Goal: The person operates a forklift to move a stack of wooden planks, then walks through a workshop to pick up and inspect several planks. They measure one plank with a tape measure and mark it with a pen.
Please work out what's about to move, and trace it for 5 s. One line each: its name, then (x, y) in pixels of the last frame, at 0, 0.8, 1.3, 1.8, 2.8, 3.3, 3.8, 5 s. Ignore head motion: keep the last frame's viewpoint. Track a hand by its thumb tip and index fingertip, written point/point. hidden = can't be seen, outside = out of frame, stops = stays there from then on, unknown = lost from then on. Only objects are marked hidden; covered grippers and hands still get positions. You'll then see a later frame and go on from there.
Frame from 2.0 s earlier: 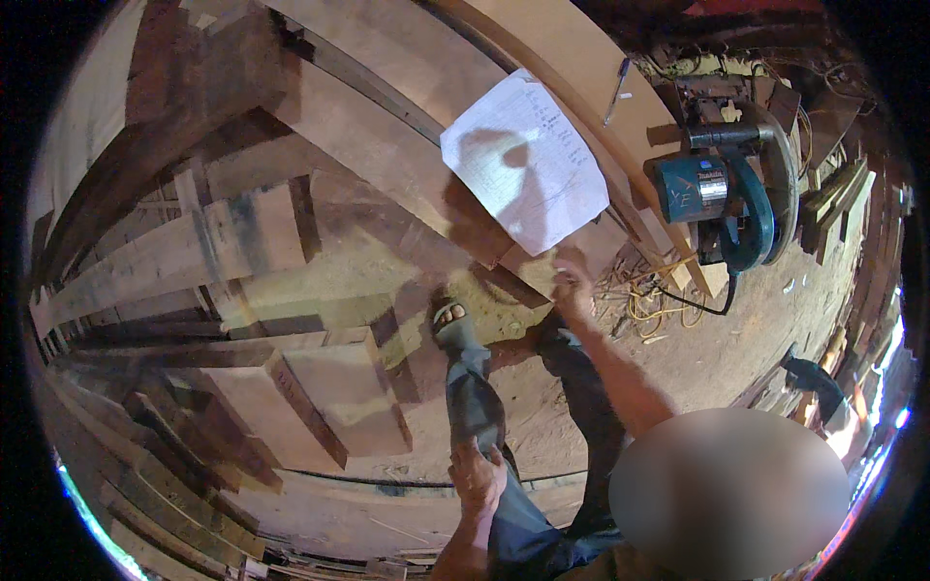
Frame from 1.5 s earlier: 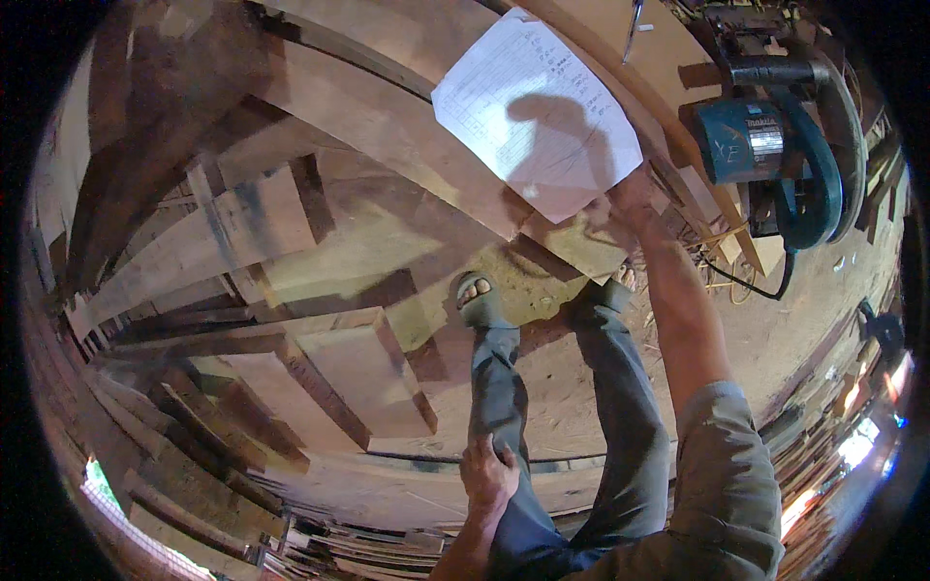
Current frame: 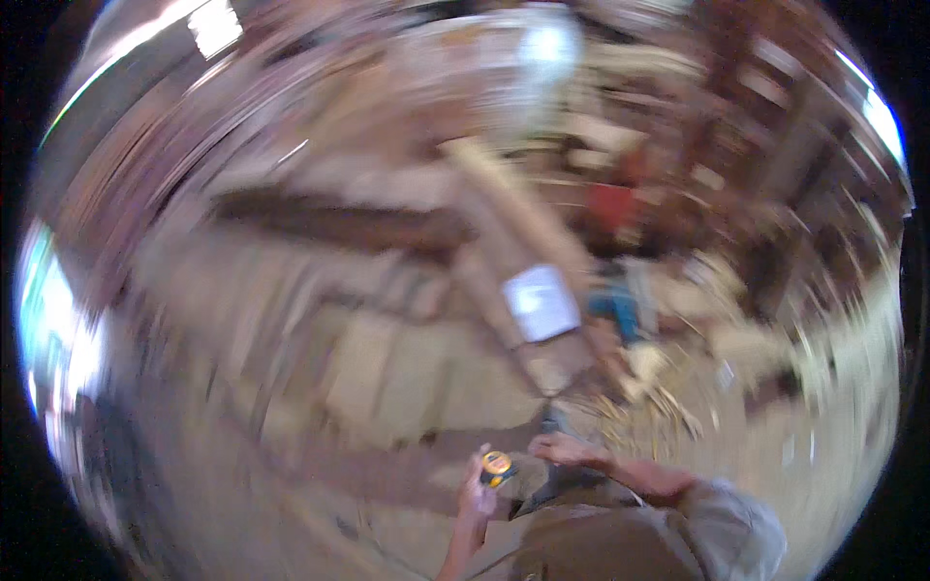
yellow and black tape measure: (497, 468) outside (307, 550) (270, 539) (238, 454) (245, 441) (252, 442) (316, 540)
left hand: (475, 459)/(487, 447) outside/(369, 575) (294, 551)/(298, 547) (254, 538)/(267, 536) (232, 453)/(239, 452) (239, 439)/(244, 442) (247, 441)/(251, 443) (306, 536)/(315, 542)
right hand: (531, 455)/(531, 454) (378, 568)/(388, 568) (301, 520)/(304, 520) (236, 409)/(238, 406) (259, 387)/(264, 386) (259, 397)/(268, 398) (267, 396)/(276, 395) (258, 410)/(262, 408)

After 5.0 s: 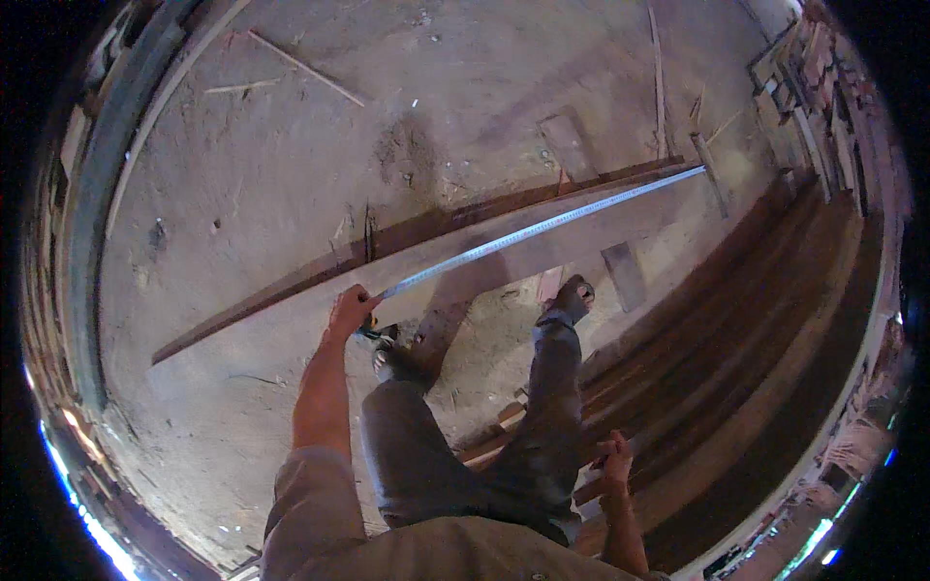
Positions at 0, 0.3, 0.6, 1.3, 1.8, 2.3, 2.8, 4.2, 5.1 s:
yellow and black tape measure: (366, 322) (345, 316) (351, 301) (351, 298) (349, 296) (348, 296) (348, 295) (397, 286) (338, 320)
left hand: (380, 299)/(365, 303) (353, 297)/(342, 299) (358, 281)/(349, 283) (356, 281)/(348, 281) (352, 278)/(345, 280) (350, 279)/(344, 280) (352, 277)/(345, 278) (405, 268)/(400, 267) (332, 314)/(337, 307)
right hand: (609, 441)/(607, 435) (565, 437)/(569, 433) (526, 342)/(527, 341) (499, 240)/(500, 236) (487, 239)/(487, 234) (484, 238)/(484, 234) (487, 243)/(489, 240) (553, 228)/(560, 213) (482, 257)/(488, 247)

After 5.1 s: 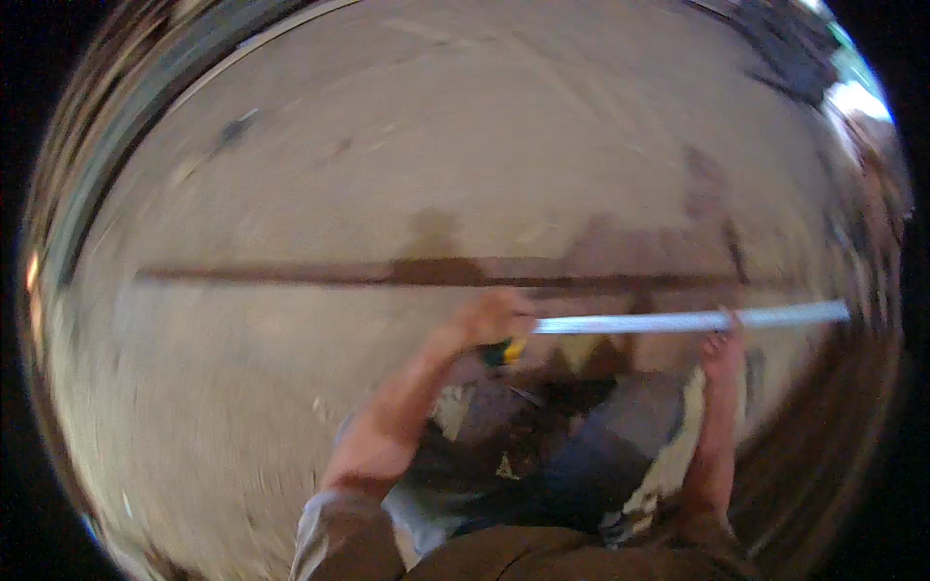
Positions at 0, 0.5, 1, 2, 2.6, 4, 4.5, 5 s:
yellow and black tape measure: (503, 349) (390, 344) (352, 346) (376, 320) (279, 301) (279, 321) stops
small white chalk stick: hidden hidden hidden hidden hidden hidden (416, 263) (321, 278)
left hand: (532, 330)/(531, 326) (416, 326)/(404, 322) (366, 320)/(358, 326) (381, 293)/(372, 293) (293, 283)/(284, 282) (286, 293)/(279, 288) (289, 295)/(283, 290) (292, 293)/(288, 289)
right hand: (730, 315)/(727, 309) (670, 369)/(664, 381) (592, 296)/(589, 305) (608, 294)/(604, 301) (630, 310)/(634, 317) (657, 310)/(655, 308) (409, 265)/(414, 253) (314, 267)/(316, 265)

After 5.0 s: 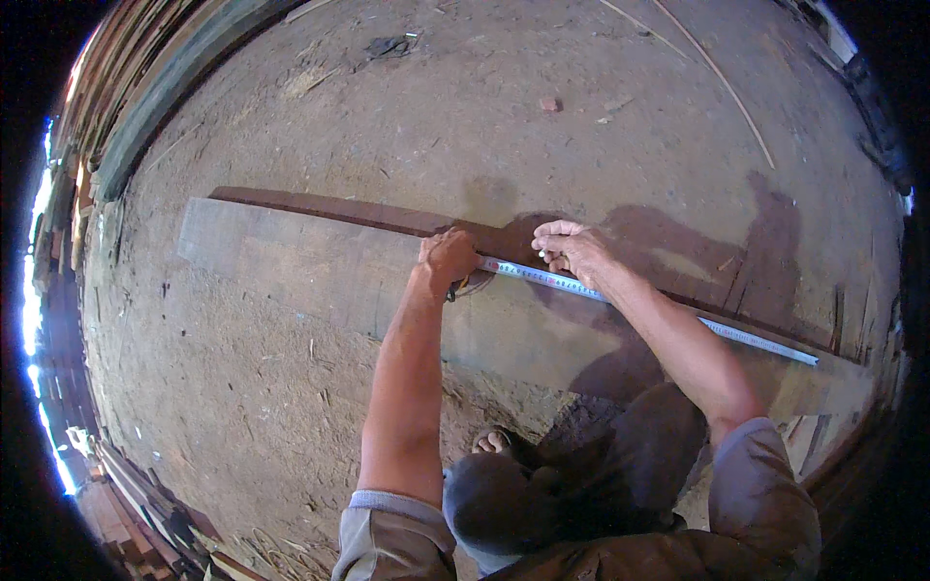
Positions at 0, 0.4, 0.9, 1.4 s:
small white chalk stick: (543, 254) (522, 257) stops
right hand: (540, 240)/(538, 236) (524, 252)/(522, 247) (520, 249)/(514, 244) (522, 259)/(516, 254)

